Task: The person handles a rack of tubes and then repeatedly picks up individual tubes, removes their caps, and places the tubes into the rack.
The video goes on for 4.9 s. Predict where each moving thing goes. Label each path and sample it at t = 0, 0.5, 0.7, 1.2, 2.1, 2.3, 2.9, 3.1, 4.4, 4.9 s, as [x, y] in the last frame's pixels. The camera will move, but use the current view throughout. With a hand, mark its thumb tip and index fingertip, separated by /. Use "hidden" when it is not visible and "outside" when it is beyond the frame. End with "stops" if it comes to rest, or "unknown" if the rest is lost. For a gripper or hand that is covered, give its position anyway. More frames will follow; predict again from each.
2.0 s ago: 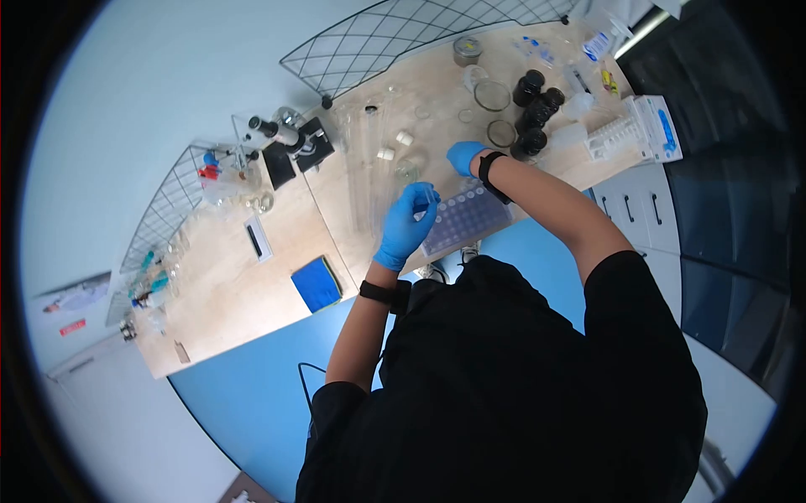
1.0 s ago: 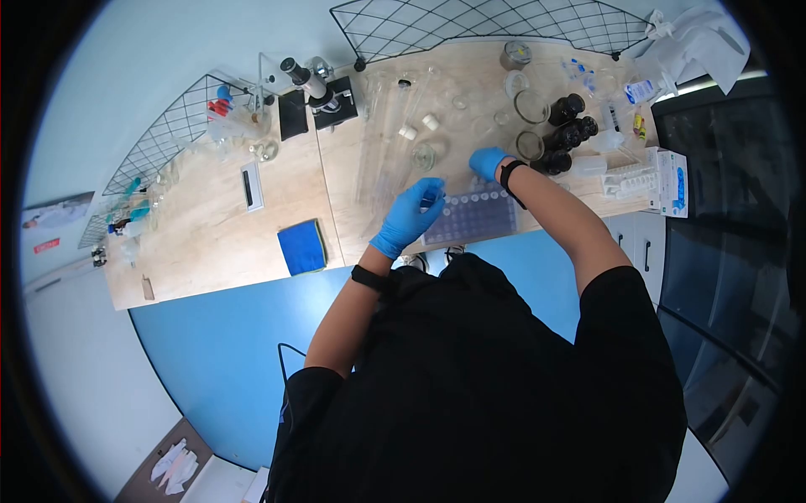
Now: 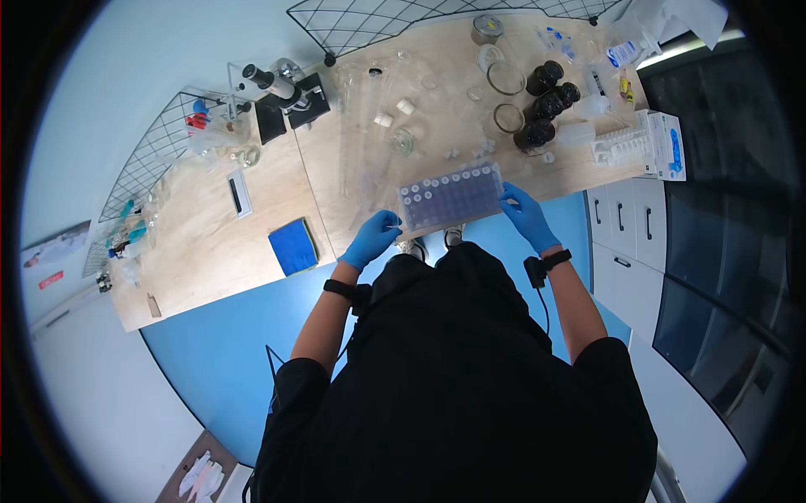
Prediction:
translucent purple tube rack: [451, 197] [444, 197] [446, 193] [439, 196] stops
clear test tube: [394, 226] [385, 202] [386, 194] [389, 208] [428, 207] [429, 202] [430, 188] [425, 185] hidden hidden
small white tube cap: hidden hidden hidden hidden [442, 194] [438, 190] [433, 181] [426, 179] hidden hidden
clear test tube: hidden hidden hidden hidden hidden hidden hidden [371, 202] [399, 183] [420, 175]
left hand: [398, 230]/[396, 222] [389, 200]/[388, 191] [391, 192]/[391, 182] [390, 209]/[389, 199] [423, 226]/[431, 207] [425, 219]/[432, 202] [404, 204]/[396, 204] [377, 219]/[370, 217] [402, 197]/[403, 178] [430, 180]/[429, 164]
right hand: [503, 203]/[505, 186] [496, 223]/[497, 213] [499, 214]/[504, 195] [497, 223]/[500, 209] [454, 202]/[447, 191] [451, 198]/[446, 187] [438, 190]/[437, 184] [437, 191]/[432, 187] [416, 185]/[410, 163] [463, 137]/[459, 124]

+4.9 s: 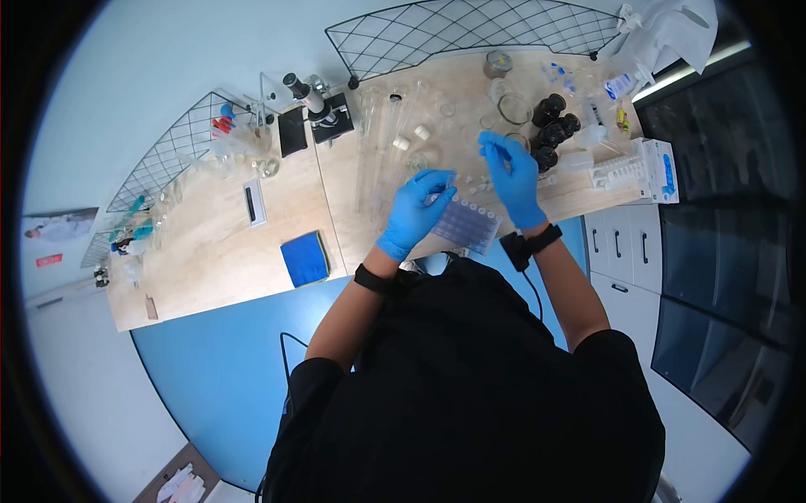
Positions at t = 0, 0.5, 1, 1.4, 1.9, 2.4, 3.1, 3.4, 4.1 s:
clear test tube: [442, 189] [431, 207] [448, 200] [458, 196] [445, 200] [452, 208] hidden hidden hidden
small white tube cap: hidden [468, 179] [466, 179] [467, 186] [454, 189] [455, 203] stops
clear test tube: hidden hidden hidden hidden hidden hidden [377, 207] [378, 207] [439, 202]
left hand: [451, 193]/[450, 179] [436, 214]/[435, 203] [448, 212]/[452, 195] [450, 212]/[457, 194] [449, 207]/[450, 195] [420, 210]/[420, 205] [383, 225]/[375, 216] [380, 227]/[376, 218] [431, 221]/[435, 203]
right hand: [482, 155]/[479, 144] [469, 180]/[474, 175] [479, 181]/[475, 175] [480, 194]/[476, 184] [460, 197]/[459, 188] [459, 210]/[458, 205] [471, 203]/[467, 196] [499, 189]/[497, 182] [466, 184]/[463, 181]

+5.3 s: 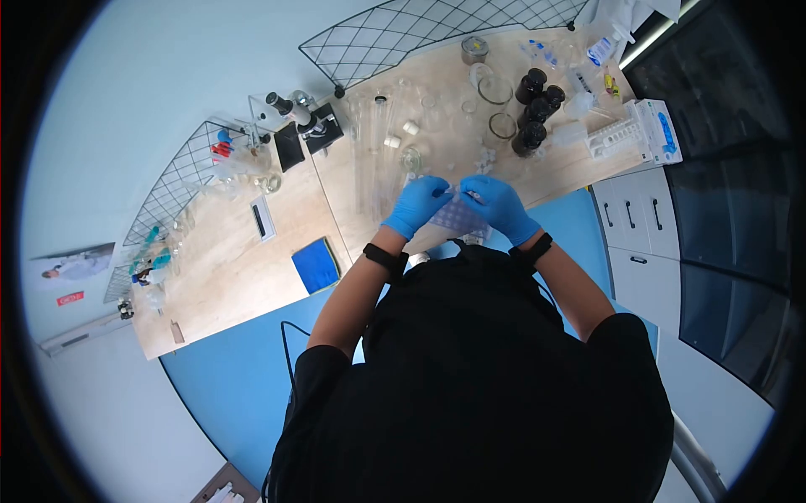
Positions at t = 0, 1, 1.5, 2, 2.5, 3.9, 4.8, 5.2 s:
clear test tube: hidden [379, 215] [382, 214] [413, 174] [434, 180] hidden hidden hidden
small white tube cap: hidden hidden [449, 165] [437, 144] [457, 160] [464, 200] stops
clear test tube: hidden hidden hidden hidden hidden [387, 209] [437, 190] [455, 189]
small white tube cap: hidden hidden hidden hidden hidden hidden [476, 152] [472, 171]
left hand: [449, 195]/[448, 189] [382, 232]/[377, 226] [378, 239]/[375, 234] [392, 208]/[393, 194] [411, 209]/[413, 193] [389, 220]/[383, 219] [423, 213]/[426, 197] [435, 212]/[443, 196]
right hand: [465, 196]/[464, 188] [485, 175]/[484, 171] [452, 167]/[449, 164] [446, 149]/[440, 138] [467, 167]/[461, 156] [481, 187]/[475, 180] [476, 159]/[473, 148] [482, 177]/[474, 167]

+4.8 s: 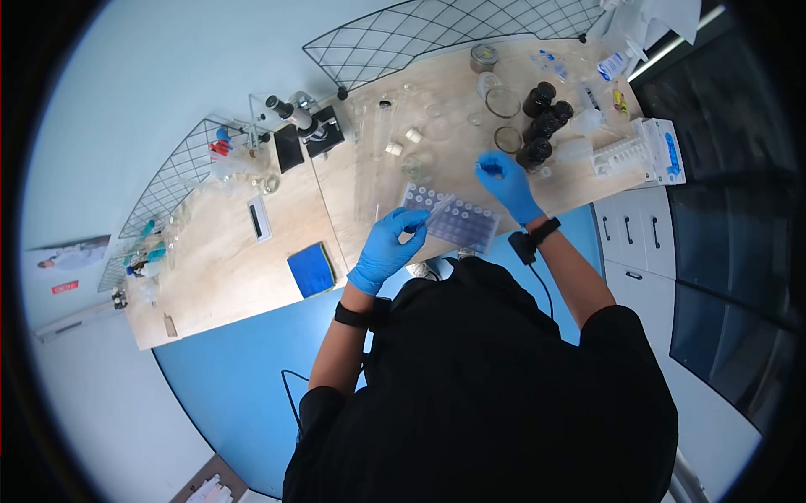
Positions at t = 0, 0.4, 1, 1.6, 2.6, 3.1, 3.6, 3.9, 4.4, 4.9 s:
clear test tube: [438, 209] [457, 210] [461, 211] [475, 219] hidden hidden hidden hidden hidden hidden
small white tube cap: [480, 167] [476, 192] [478, 198] [478, 212] [474, 218] stops
clear test tube: hidden hidden hidden [375, 221] [385, 231] [397, 227] [443, 217] [450, 222] [453, 223] [479, 222]
small white tube cap: hidden hidden hidden hidden [480, 178] [480, 157] [467, 196] [471, 200] [472, 205] [496, 209]
left hand: [422, 231]/[427, 215] [435, 231]/[444, 216] [440, 230]/[446, 217] [378, 236]/[374, 235] [382, 246]/[376, 244] [390, 248]/[387, 240] [422, 237]/[421, 225] [428, 245]/[429, 231] [432, 242]/[433, 231] [437, 234]/[437, 226]
right hand: [479, 175]/[477, 164] [486, 199]/[478, 189] [487, 206]/[481, 196] [482, 220]/[482, 216] [482, 181]/[479, 178] [479, 161]/[476, 154] [477, 206]/[473, 197] [479, 211]/[473, 200] [482, 214]/[478, 205] [497, 220]/[497, 209]

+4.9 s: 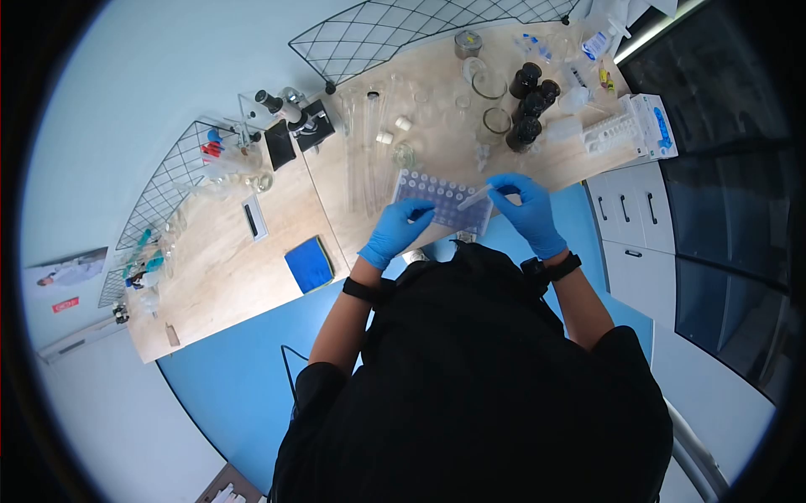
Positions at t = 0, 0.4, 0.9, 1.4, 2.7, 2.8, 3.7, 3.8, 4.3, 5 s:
small white tube cap: [490, 187] [488, 199] [478, 201] stops
clear test tube: hidden hidden hidden [368, 203] [443, 181] [441, 178] [437, 181] [437, 181] [435, 179] [483, 182]
small white tube cap: hidden hidden hidden hidden [477, 143] [474, 148] [463, 166] [463, 166] [463, 169] [503, 184]
left hand: [432, 216]/[432, 208] [377, 214]/[374, 217] [374, 219]/[367, 224] [371, 213]/[364, 222] [424, 202]/[418, 196] [420, 200]/[414, 196] [413, 202]/[412, 196] [415, 202]/[412, 197] [407, 198]/[408, 190] [416, 205]/[416, 199]
right hand: [491, 196]/[491, 184] [488, 206]/[489, 198] [480, 207]/[480, 202] [490, 170]/[486, 164] [483, 146]/[477, 133] [481, 149]/[475, 138] [476, 166]/[470, 161] [476, 166]/[470, 161] [473, 173]/[466, 166] [509, 192]/[508, 184]

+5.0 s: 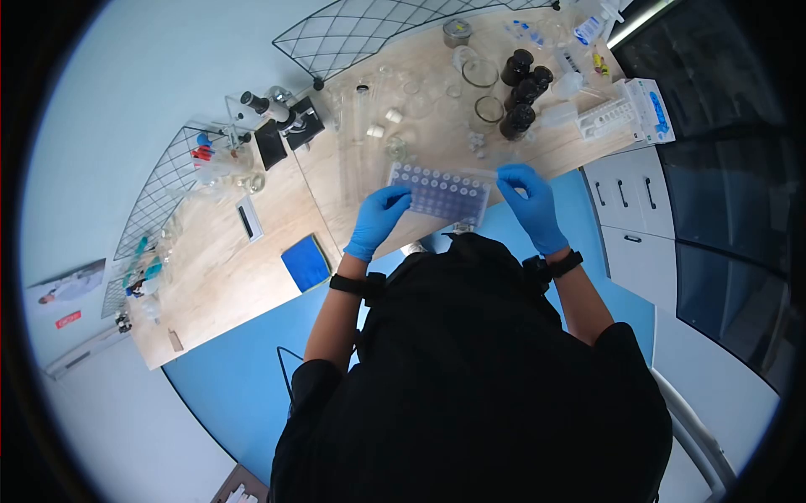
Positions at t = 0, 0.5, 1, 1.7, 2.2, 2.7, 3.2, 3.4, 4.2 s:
clear test tube: [476, 174] [456, 200] [458, 197] [491, 205] [478, 201] hidden hidden hidden hidden
small white tube cap: [497, 175] [466, 194] [466, 191] [503, 197] [482, 194] hidden hidden hidden hidden
clear test tube: hidden hidden hidden hidden hidden [367, 194] [362, 211] [373, 205] [417, 185]
small white tube cap: hidden hidden hidden hidden hidden hidden [472, 147] [469, 148] [444, 167]
left hand: [409, 200]/[409, 193] [461, 206]/[467, 189] [460, 208]/[461, 192] [377, 210]/[374, 209] [374, 212]/[367, 211] [372, 200]/[365, 205] [368, 223]/[362, 225] [370, 224]/[364, 219] [396, 210]/[391, 196]
right hand: [504, 183]/[503, 174] [478, 202]/[472, 191] [474, 201]/[469, 192] [504, 203]/[507, 194] [486, 202]/[485, 196] [480, 160]/[478, 154] [475, 153]/[476, 154] [473, 153]/[475, 154] [452, 174]/[449, 164]

